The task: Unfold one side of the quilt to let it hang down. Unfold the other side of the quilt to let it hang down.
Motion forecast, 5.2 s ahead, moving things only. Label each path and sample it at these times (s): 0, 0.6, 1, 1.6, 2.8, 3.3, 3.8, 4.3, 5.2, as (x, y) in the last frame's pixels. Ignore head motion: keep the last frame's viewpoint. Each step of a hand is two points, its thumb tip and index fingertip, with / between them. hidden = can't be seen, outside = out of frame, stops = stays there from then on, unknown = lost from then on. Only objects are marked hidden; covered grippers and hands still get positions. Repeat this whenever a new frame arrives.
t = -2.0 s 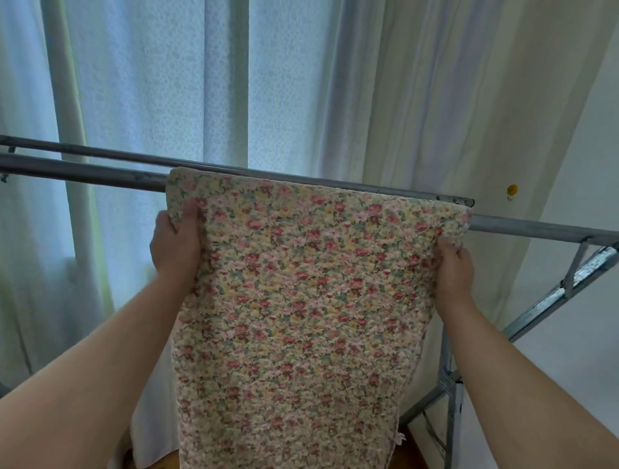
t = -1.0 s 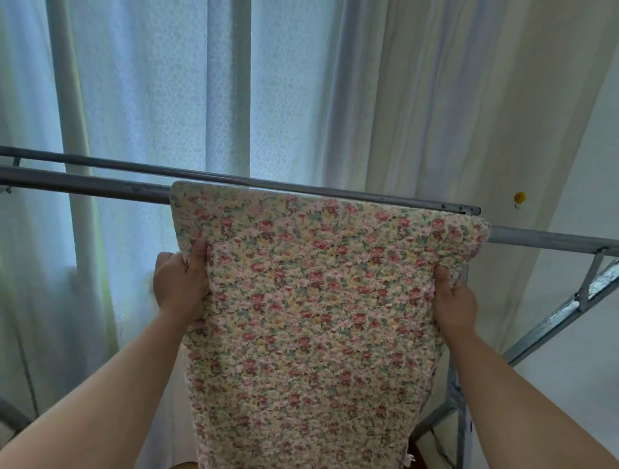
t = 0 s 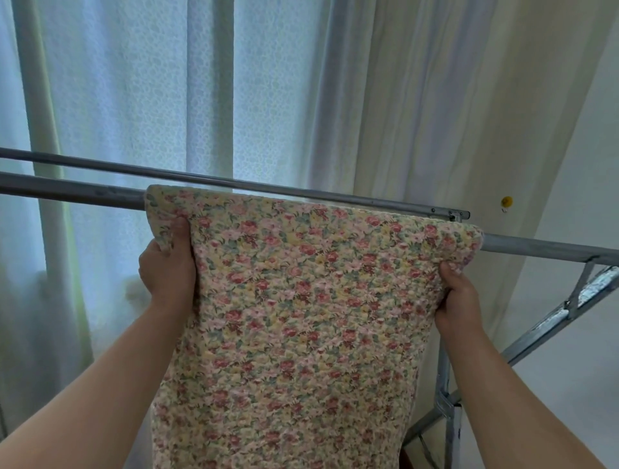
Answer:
floral patchwork quilt: (300, 329) (382, 332) (400, 335) (406, 340) (400, 295) (395, 286) (388, 275) (387, 270) (407, 306)
left hand: (181, 216)/(187, 251) (271, 225)/(270, 254) (292, 228)/(290, 259) (331, 247)/(317, 229) (566, 246)/(566, 235) (551, 242)/(543, 233) (523, 256)/(498, 228) (509, 254)/(500, 228) (450, 245)/(447, 219)
right hand: (438, 263)/(431, 255) (506, 269)/(499, 265) (523, 270)/(515, 268) (542, 273)/(550, 272) (539, 280)/(524, 291) (536, 278)/(530, 289) (552, 277)/(547, 276) (525, 221)/(520, 239) (500, 216)/(493, 236)

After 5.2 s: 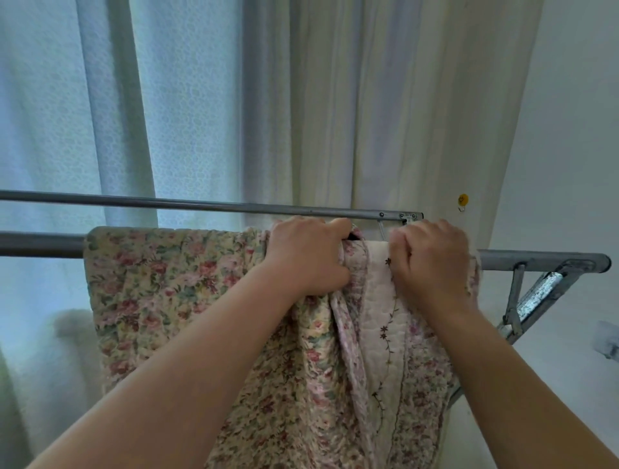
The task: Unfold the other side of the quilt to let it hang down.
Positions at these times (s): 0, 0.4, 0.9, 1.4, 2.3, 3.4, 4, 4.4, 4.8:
floral patchwork quilt: (295, 343) (298, 342) (279, 349) (266, 347) (226, 346) (142, 373) (134, 370) (110, 367) (102, 363)
left hand: (345, 263)/(345, 232) (349, 260)/(348, 232) (286, 257)/(295, 229) (198, 256)/(210, 225) (209, 254)/(227, 220) (56, 259)/(73, 225) (26, 255)/(46, 227) (58, 262)/(63, 246) (38, 256)/(72, 229)
right hand: (400, 225)/(402, 248) (371, 226)/(376, 253) (370, 228)/(374, 252) (372, 229)/(375, 252) (241, 220)/(253, 249) (244, 224)/(263, 249) (247, 222)/(266, 247) (103, 219)/(131, 240) (99, 216)/(130, 245)

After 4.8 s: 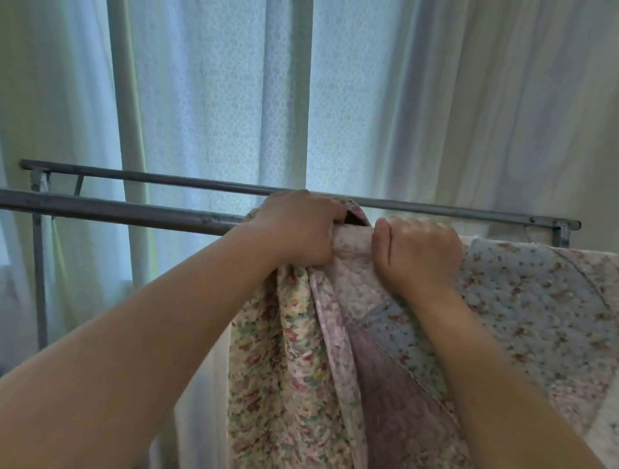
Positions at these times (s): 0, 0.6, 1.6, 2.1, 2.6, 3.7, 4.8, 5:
floral patchwork quilt: (401, 353) (380, 348) (361, 339) (292, 340) (262, 358) (256, 338) (269, 305) (264, 306)
left hand: (332, 247)/(347, 224) (230, 237)/(260, 215) (253, 241)/(263, 222) (253, 226)/(239, 223) (239, 220)/(223, 219) (139, 202)/(158, 199) (110, 184)/(131, 183) (79, 187)/(97, 182)
right hand: (387, 214)/(393, 243) (386, 217)/(392, 240) (392, 218)/(395, 241) (266, 195)/(279, 227) (275, 199)/(287, 230) (278, 201)/(290, 230) (193, 193)/(211, 222) (194, 194)/(213, 222)

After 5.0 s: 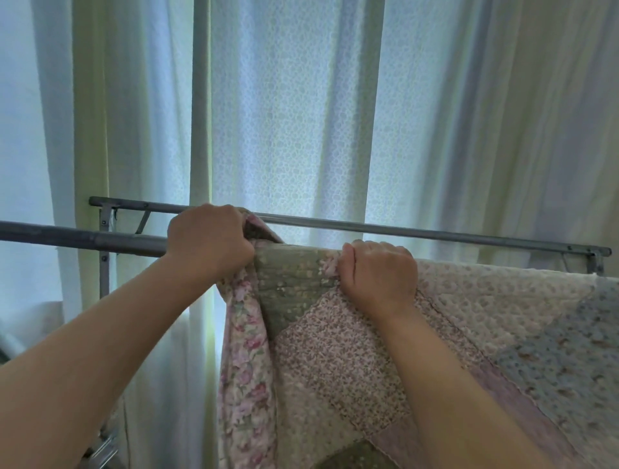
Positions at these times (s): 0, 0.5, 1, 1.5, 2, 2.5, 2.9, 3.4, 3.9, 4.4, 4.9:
floral patchwork quilt: (445, 348) (382, 373) (397, 339) (407, 337) (387, 334) (348, 325) (346, 321) (338, 310) (302, 323) (253, 359) (250, 384)
left hand: (241, 237)/(245, 230) (235, 240)/(224, 243) (232, 235)/(243, 234) (230, 223)/(227, 235) (183, 228)/(189, 225) (166, 235)/(173, 220) (171, 218)/(171, 225) (151, 210)/(146, 227) (157, 210)/(148, 222) (150, 239)/(119, 275) (153, 279)/(156, 292)
right hand: (350, 242)/(357, 266) (345, 241)/(350, 265) (279, 232)/(297, 263) (285, 235)/(301, 266) (286, 234)/(299, 265) (225, 227)/(243, 259) (229, 229)/(242, 260) (231, 228)/(246, 259) (234, 227)/(249, 259) (222, 237)/(245, 240) (152, 354)/(181, 355)

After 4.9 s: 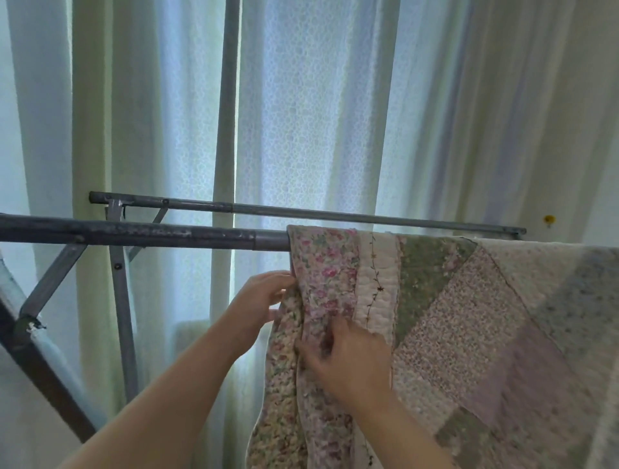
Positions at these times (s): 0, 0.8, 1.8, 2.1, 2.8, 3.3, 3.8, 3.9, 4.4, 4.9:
floral patchwork quilt: (455, 348) (451, 358) (452, 373) (447, 372) (445, 376) (446, 372) (444, 370) (444, 373) (449, 375) (444, 374)
left hand: (299, 276)/(314, 287) (295, 326)/(302, 344) (307, 320)/(309, 333) (294, 375)/(302, 389) (293, 279)/(302, 294) (291, 279)/(306, 299) (297, 261)/(310, 288) (283, 253)/(315, 285) (312, 283)/(317, 284) (322, 298)/(329, 305)
right hand: (297, 351)/(329, 346) (297, 313)/(307, 328) (274, 366)/(301, 374) (281, 381)/(301, 400) (285, 290)/(301, 314) (283, 303)/(289, 313) (286, 298)/(297, 317) (286, 300)/(296, 319) (281, 329)/(295, 346) (290, 337)/(287, 337)

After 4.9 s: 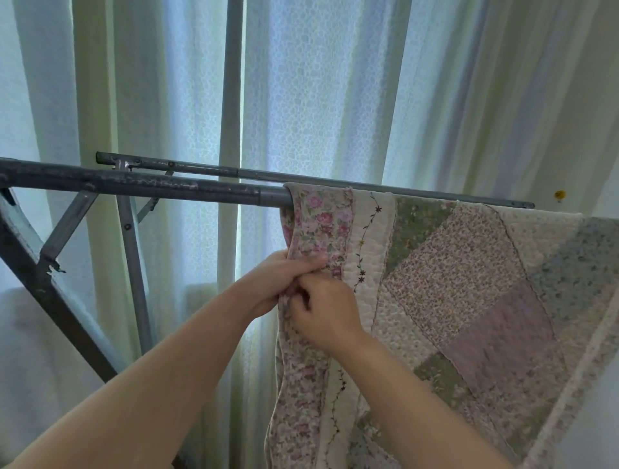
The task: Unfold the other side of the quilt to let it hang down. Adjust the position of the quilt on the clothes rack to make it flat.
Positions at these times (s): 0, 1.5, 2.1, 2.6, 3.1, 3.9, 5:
floral patchwork quilt: (440, 324) (488, 304) (487, 300) (502, 295) (542, 295) (567, 287) outside
left hand: (327, 253)/(334, 261) (416, 240)/(406, 201) (492, 226)/(474, 204) (522, 226)/(499, 206) (566, 230)/(544, 211) (597, 232)/(570, 217) outside
right hand: (296, 289)/(293, 290) (456, 235)/(462, 201) (497, 231)/(497, 207) (521, 230)/(520, 210) (566, 235)/(561, 215) (599, 236)/(590, 217) outside

